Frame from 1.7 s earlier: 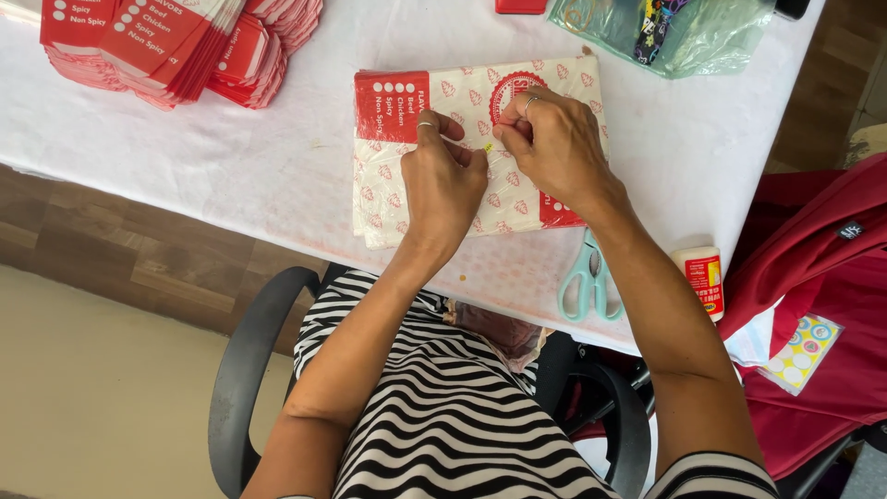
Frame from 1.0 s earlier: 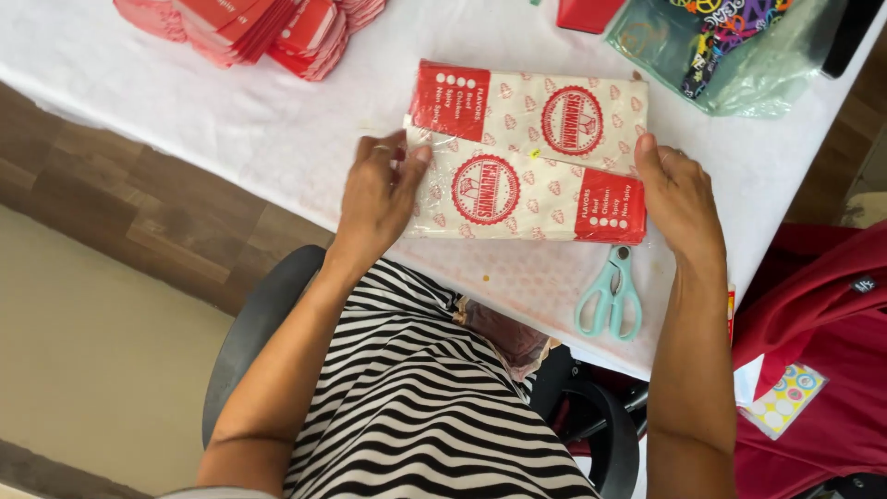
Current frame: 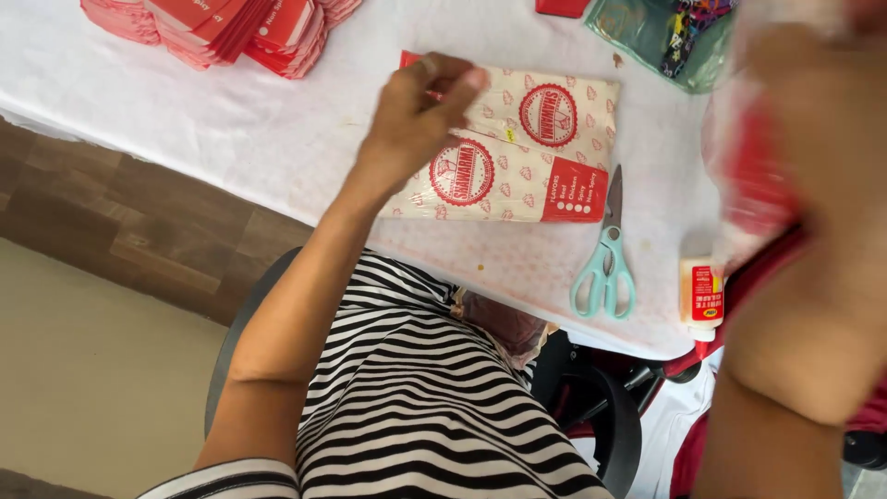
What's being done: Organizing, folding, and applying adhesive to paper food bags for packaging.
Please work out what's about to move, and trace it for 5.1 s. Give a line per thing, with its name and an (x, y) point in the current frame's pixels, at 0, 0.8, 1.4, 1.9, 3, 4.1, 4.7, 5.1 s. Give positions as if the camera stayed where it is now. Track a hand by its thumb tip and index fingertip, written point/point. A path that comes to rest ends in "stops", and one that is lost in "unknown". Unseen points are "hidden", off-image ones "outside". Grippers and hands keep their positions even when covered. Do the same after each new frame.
plastic-wrapped pack of shawarma bags: (502, 141) (534, 129) (495, 132) (401, 142) outside outside outside outside
stack of shawarma paper bags: (208, 25) (208, 25) (208, 25) (208, 25) (208, 25) outside (513, 141) (529, 120)
thin dark rubber band: hidden hidden hidden outside hidden outside (506, 154) (513, 136)
left hand: (479, 73)/(477, 85) (425, 120)/(403, 96) (422, 105)/(394, 129) (262, 153)/(286, 151) outside outside outside (502, 119)/(467, 90)
right hand: (721, 57)/(762, 62) (633, 143)/(654, 106) (597, 140)/(601, 139) (509, 101)/(527, 64) outside outside (537, 137)/(554, 123) (549, 142)/(569, 122)

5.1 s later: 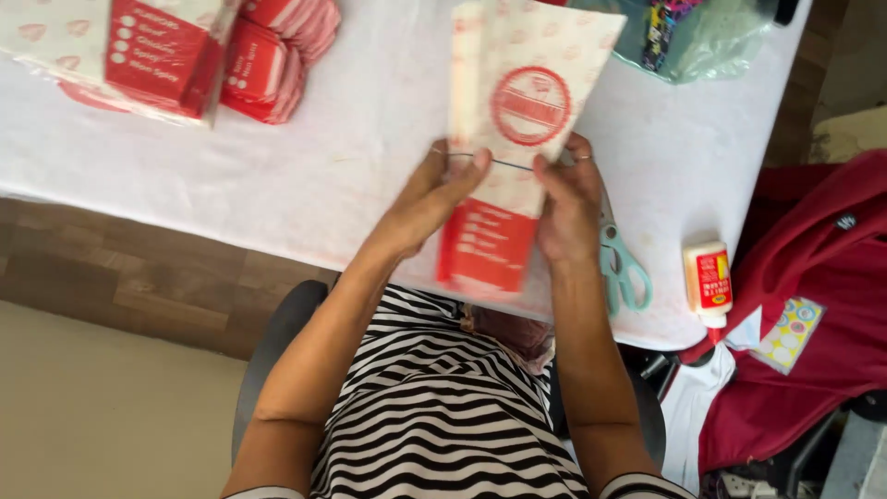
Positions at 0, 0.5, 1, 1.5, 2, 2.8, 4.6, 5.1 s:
stack of shawarma paper bags: (513, 146) (525, 204) (517, 213) (492, 336) (471, 146) (346, 131) (332, 126) (326, 126)
light blue scissors: (617, 252) (617, 252) (617, 252) (617, 252) (614, 250) (624, 240) outside hidden
thin dark rubber band: (499, 161) (509, 213) (496, 223) hidden hidden hidden hidden hidden
left hand: (486, 150)/(447, 119) (519, 250)/(505, 195) (512, 265)/(491, 201) (450, 358)/(490, 278) (447, 210)/(447, 118) (356, 176)/(324, 118) (349, 203)/(271, 114) (344, 187)/(325, 159)
right hand: (536, 163)/(552, 139) (544, 216)/(542, 216) (542, 233)/(539, 232) (738, 244)/(755, 241) (604, 293)/(642, 280) (636, 275)/(645, 264) outside (690, 93)/(703, 82)

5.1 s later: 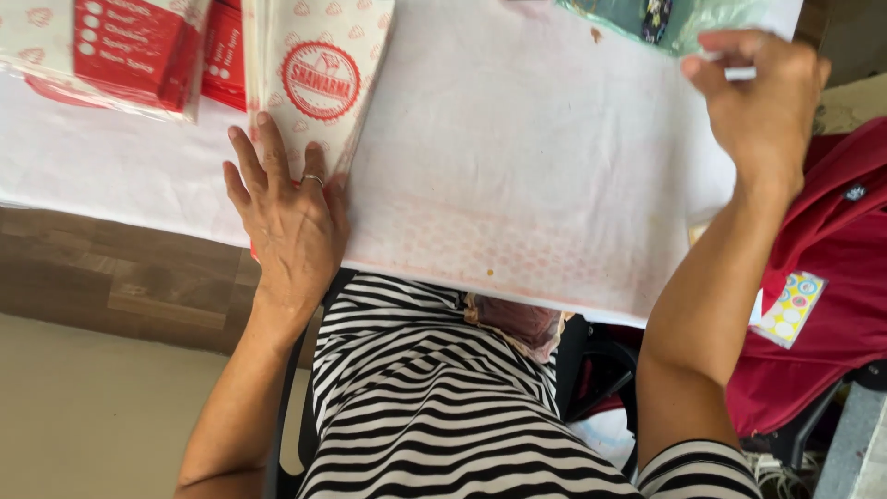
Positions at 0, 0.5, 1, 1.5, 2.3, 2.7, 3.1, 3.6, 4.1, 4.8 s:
stack of shawarma paper bags: (312, 111) (325, 142) stops
red and white shawarma paper bag: hidden (499, 147) (530, 164) (540, 169) (508, 177) (577, 191) (585, 204) (589, 208) (589, 208) (599, 208)
red and white shawarma paper bag: hidden hidden hidden hidden hidden (377, 146) (502, 171) (519, 184) (528, 190) (531, 184)
left hand: (333, 174)/(313, 145) (487, 220)/(496, 184) (507, 278)/(507, 272) (507, 276)/(507, 271) (471, 281)/(479, 282) (428, 237)/(395, 189) (527, 256)/(525, 210) (502, 293)/(502, 285) (505, 282)/(503, 279) (492, 277)/(517, 259)
right hand: (690, 60)/(703, 47) (715, 246)/(735, 230) (516, 282)/(517, 269) (519, 278)/(520, 274) (492, 275)/(491, 260) (549, 285)/(552, 269) (560, 286)/(564, 270) (507, 293)/(512, 279) (514, 285)/(518, 285) (553, 285)/(553, 274)

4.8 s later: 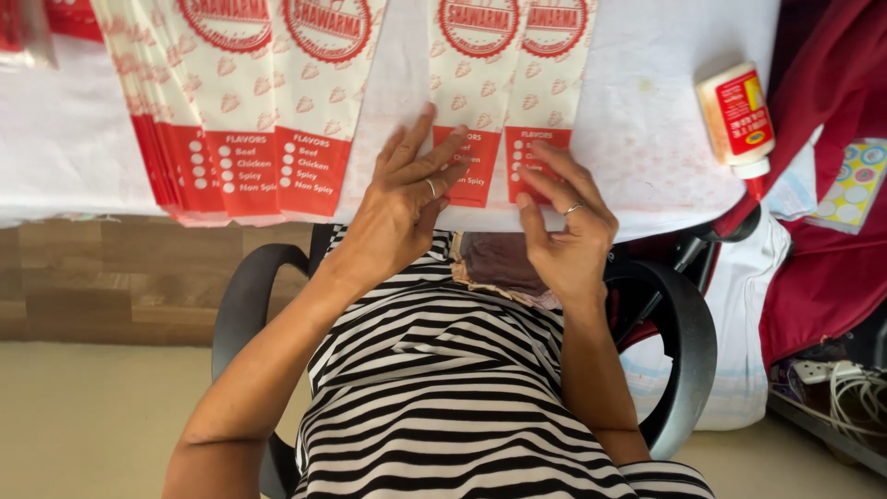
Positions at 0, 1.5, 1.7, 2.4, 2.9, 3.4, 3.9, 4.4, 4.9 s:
stack of shawarma paper bags: (238, 90) (238, 90) (238, 90) (238, 90) (238, 90) (238, 90) (238, 90) (225, 72) (274, 90)
white glue bottle with red label: (737, 119) (720, 127) (720, 132) outside hidden hidden hidden hidden hidden
red and white shawarma paper bag: (549, 69) (673, 62) (673, 62) (673, 62) (673, 62) (709, 75) (726, 69) (729, 76) (729, 76)
red and white shawarma paper bag: (473, 72) (579, 60) (579, 60) (579, 60) (575, 51) (631, 73) (653, 68) stops
red and white shawarma paper bag: hidden hidden hidden hidden hidden hidden hidden (345, 75) (507, 76)
left hand: (448, 198)/(470, 168) (617, 197)/(626, 146) (586, 181)/(590, 141) (551, 189)/(538, 150) (569, 193)/(564, 150) (612, 202)/(628, 162) (643, 203)/(659, 159) (319, 130)/(288, 72) (434, 130)/(406, 69)
right hand: (519, 191)/(513, 175) (694, 157)/(772, 118) (705, 156)/(770, 116) outside (662, 147)/(673, 133) (683, 192)/(696, 172) (700, 192)/(714, 175) (694, 202)/(706, 190) (474, 222)/(476, 181)

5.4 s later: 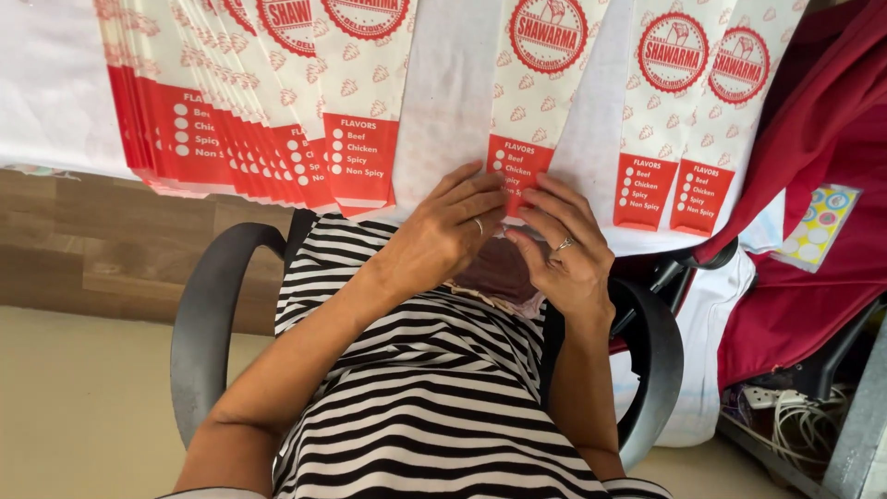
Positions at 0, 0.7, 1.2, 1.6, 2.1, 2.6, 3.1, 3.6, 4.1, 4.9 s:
red and white shawarma paper bag: (663, 94) (663, 94) (671, 108) (674, 114) (669, 99) stops
red and white shawarma paper bag: (538, 76) (539, 89) (564, 86) (614, 97) (616, 88) (616, 88) (616, 88) (616, 88) (620, 95) (613, 86)
red and white shawarma paper bag: hidden hidden hidden hidden (364, 46) (504, 61) (504, 77) (508, 78) (550, 81) (548, 74)
left hand: (507, 224)/(509, 215) (510, 208)/(512, 200) (522, 211)/(540, 185) (567, 218)/(588, 191) (386, 152)/(423, 104) (509, 149)/(515, 112) (485, 217)/(484, 205) (480, 204)/(485, 188) (515, 208)/(531, 173) (431, 153)/(467, 113)
right hand: (504, 227)/(516, 208) (520, 206)/(529, 205) (633, 215)/(639, 198) (633, 216)/(653, 200) (640, 223)/(646, 211) (513, 218)/(522, 197) (497, 220)/(499, 209) (510, 204)/(514, 201) (583, 213)/(597, 191) (521, 206)/(523, 188)

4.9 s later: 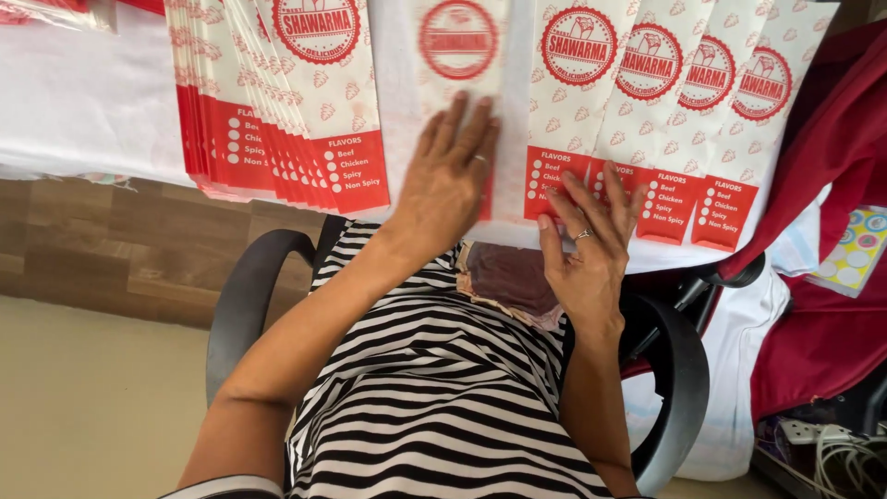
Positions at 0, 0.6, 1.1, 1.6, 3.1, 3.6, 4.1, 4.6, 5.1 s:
stack of shawarma paper bags: (277, 90) (277, 90) (277, 90) (277, 90) (277, 90) (277, 90) (280, 81) (232, 56) (190, 84)
red and white shawarma paper bag: (460, 80) (500, 81) (501, 85) (499, 89) (497, 81) stops
left hand: (458, 162)/(493, 125) (512, 150)/(522, 127) (486, 217)/(480, 208) (476, 197)/(478, 195) (423, 206)/(414, 193) (422, 189)/(415, 180) (388, 157)/(393, 138) (263, 122)/(263, 97) (274, 85)/(271, 69)
right hand: (543, 213)/(545, 195) (546, 211)/(550, 193) (499, 221)/(506, 209) (499, 203)/(509, 201) (438, 208)/(444, 195) (437, 191)/(447, 190) (445, 193)/(444, 190) (447, 196)/(440, 190) (443, 197)/(436, 189)

